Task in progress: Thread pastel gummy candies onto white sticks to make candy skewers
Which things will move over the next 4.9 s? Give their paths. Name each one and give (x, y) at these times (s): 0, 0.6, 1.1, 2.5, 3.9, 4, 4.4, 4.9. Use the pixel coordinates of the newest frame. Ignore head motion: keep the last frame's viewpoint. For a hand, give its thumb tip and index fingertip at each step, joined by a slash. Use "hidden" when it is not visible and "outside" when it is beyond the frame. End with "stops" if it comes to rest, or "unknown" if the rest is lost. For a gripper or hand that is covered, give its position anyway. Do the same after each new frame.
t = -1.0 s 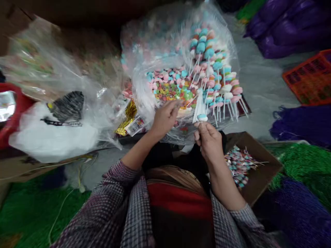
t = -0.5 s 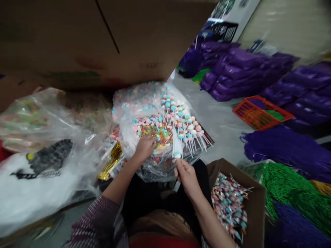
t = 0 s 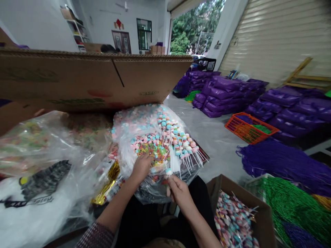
candy skewer on white stick: (169, 172) (170, 173) (156, 164) (158, 166) (167, 167) (168, 166) (180, 167) (179, 167)
red gummy ring: hidden (144, 152) (149, 152) (151, 154) (163, 164) (165, 163) (179, 164) (178, 165)
left hand: (150, 160)/(152, 161) (149, 152)/(148, 153) (150, 149)/(148, 152) (151, 152)/(148, 154) (162, 165)/(161, 163) (158, 163)/(157, 162) (159, 179)/(161, 178) (153, 156)/(155, 156)
right hand: (167, 176)/(165, 183) (169, 174)/(169, 186) (154, 170)/(157, 180) (156, 172)/(155, 179) (164, 170)/(164, 180) (166, 169)/(164, 175) (178, 169)/(175, 172) (176, 170)/(173, 174)

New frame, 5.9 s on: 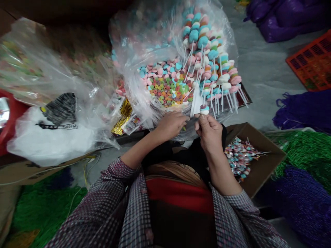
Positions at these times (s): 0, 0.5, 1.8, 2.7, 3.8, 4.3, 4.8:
candy skewer on white stick: (204, 110) (203, 109) (191, 110) (191, 112) (188, 104) stops
red gummy ring: (204, 107) (203, 106) (189, 107) (190, 108) (187, 99) (190, 98) (189, 97)
pink pastel candy: hidden hidden hidden (162, 83) (179, 111) (182, 111) (176, 107)
left hand: (185, 121)/(187, 122) (170, 94)/(166, 98) (164, 85)/(168, 84) (162, 81)/(161, 80) (178, 101)/(183, 99) (178, 102)/(184, 105) (178, 103)/(181, 99)
right hand: (201, 113)/(194, 117) (200, 113)/(194, 117) (188, 115)/(183, 120) (188, 115)/(183, 121) (180, 108)/(182, 113) (183, 108)/(184, 113) (185, 111)/(182, 109)

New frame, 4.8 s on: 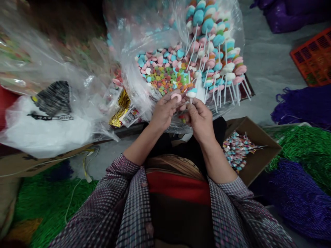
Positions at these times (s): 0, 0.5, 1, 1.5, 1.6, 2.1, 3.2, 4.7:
candy skewer on white stick: (191, 93) (184, 110) (185, 113) (186, 109) (183, 105) (196, 101) (183, 102) (182, 105)
red gummy ring: (191, 87) (181, 107) (182, 109) (188, 104) (189, 103) (195, 98) (181, 100) (181, 103)
pink pastel candy: (176, 98) (174, 92) (178, 99) (184, 103) (180, 98) (195, 93) (179, 95) (179, 98)
left hand: (179, 94)/(183, 90) (175, 90)/(174, 77) (181, 99)/(186, 92) (186, 99)/(190, 97) (183, 97)/(187, 94) (163, 78)/(164, 77) (170, 80)/(171, 83) (174, 85)/(174, 83)
right hand: (187, 101)/(183, 100) (184, 119)/(177, 118) (185, 120)/(180, 123) (185, 114)/(180, 119) (185, 115)/(181, 119) (196, 110)/(191, 115) (184, 111)/(181, 118) (186, 114)/(181, 119)

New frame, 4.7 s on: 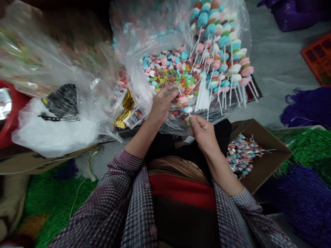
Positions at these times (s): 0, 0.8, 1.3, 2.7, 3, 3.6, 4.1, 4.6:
candy skewer on white stick: (186, 107) (189, 107) (196, 106) (199, 85) (194, 86) (190, 109) stops
red gummy ring: (185, 105) (189, 106) (195, 105) (199, 83) (194, 86) (190, 108) (188, 113) (189, 111)
pink pastel candy: (183, 100) (188, 101) (195, 100) (200, 76) (194, 80) (188, 102) (185, 108) (187, 106)
orange gummy ring: (177, 88) (187, 96) (194, 94) (201, 71) (193, 75) (186, 98) (183, 104) (185, 102)
blue and white pastel candy: hidden hidden hidden (191, 99) (185, 103) (178, 94) (179, 95) (182, 97)
left hand: (178, 87)/(178, 85) (184, 92)/(188, 92) (152, 88)/(154, 88) (182, 92)/(180, 93) (184, 94)/(186, 98) (180, 90)/(181, 84) (179, 91)/(181, 82) (179, 95)/(185, 89)
right hand: (189, 116)/(185, 121) (188, 115)/(185, 116) (193, 115)/(189, 116) (193, 96)/(189, 105) (186, 100)/(186, 105) (194, 119)/(186, 121) (191, 124)/(185, 126) (192, 123)/(184, 125)

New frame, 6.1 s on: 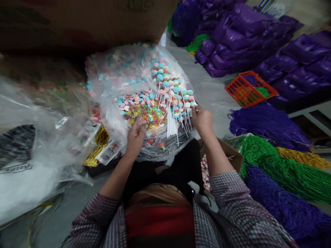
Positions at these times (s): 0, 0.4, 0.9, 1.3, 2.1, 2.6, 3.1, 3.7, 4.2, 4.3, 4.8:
white stick: hidden hidden hidden (172, 139) (166, 150) (168, 150) (174, 147) (174, 145) (168, 125) (168, 124) (171, 125)
pink and white pastel candy: hidden hidden hidden hidden hidden hidden hidden (134, 108) (156, 131) (157, 131) (158, 132)
left hand: (145, 124)/(142, 116) (146, 125)/(144, 116) (147, 125)/(148, 120) (147, 126)/(150, 121) (168, 138)/(168, 133) (166, 133)/(167, 132) (126, 106)/(128, 106) (133, 109)/(133, 109) (158, 131)/(154, 129) (159, 132)/(155, 130) (158, 131)/(158, 128)
right hand: (194, 108)/(193, 109) (182, 126)/(181, 122) (171, 126)/(173, 126) (170, 134)/(171, 140) (165, 163)/(164, 164) (167, 154)/(164, 154) (173, 151)/(169, 150) (171, 147)/(167, 147) unknown

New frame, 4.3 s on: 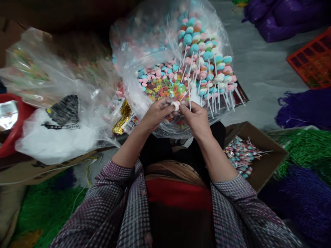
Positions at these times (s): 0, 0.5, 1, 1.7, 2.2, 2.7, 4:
white stick: (190, 99) (193, 100) (188, 106) (182, 120) (186, 121) (189, 119) (181, 113)
pink and white pastel candy: (176, 105) (178, 108) (173, 107) (176, 107) (186, 117) (188, 117) (181, 113)
left hand: (178, 106)/(174, 105) (177, 107)/(178, 104) (174, 106)/(175, 106) (177, 108)/(177, 103) (181, 118)/(190, 113) (163, 95)/(162, 99) (178, 107)/(179, 108)
right hand: (179, 102)/(177, 106) (181, 106)/(181, 110) (185, 116)/(180, 112) (182, 127)/(177, 126) (183, 119)/(182, 127) (186, 121)/(183, 125) (176, 115)/(176, 121)

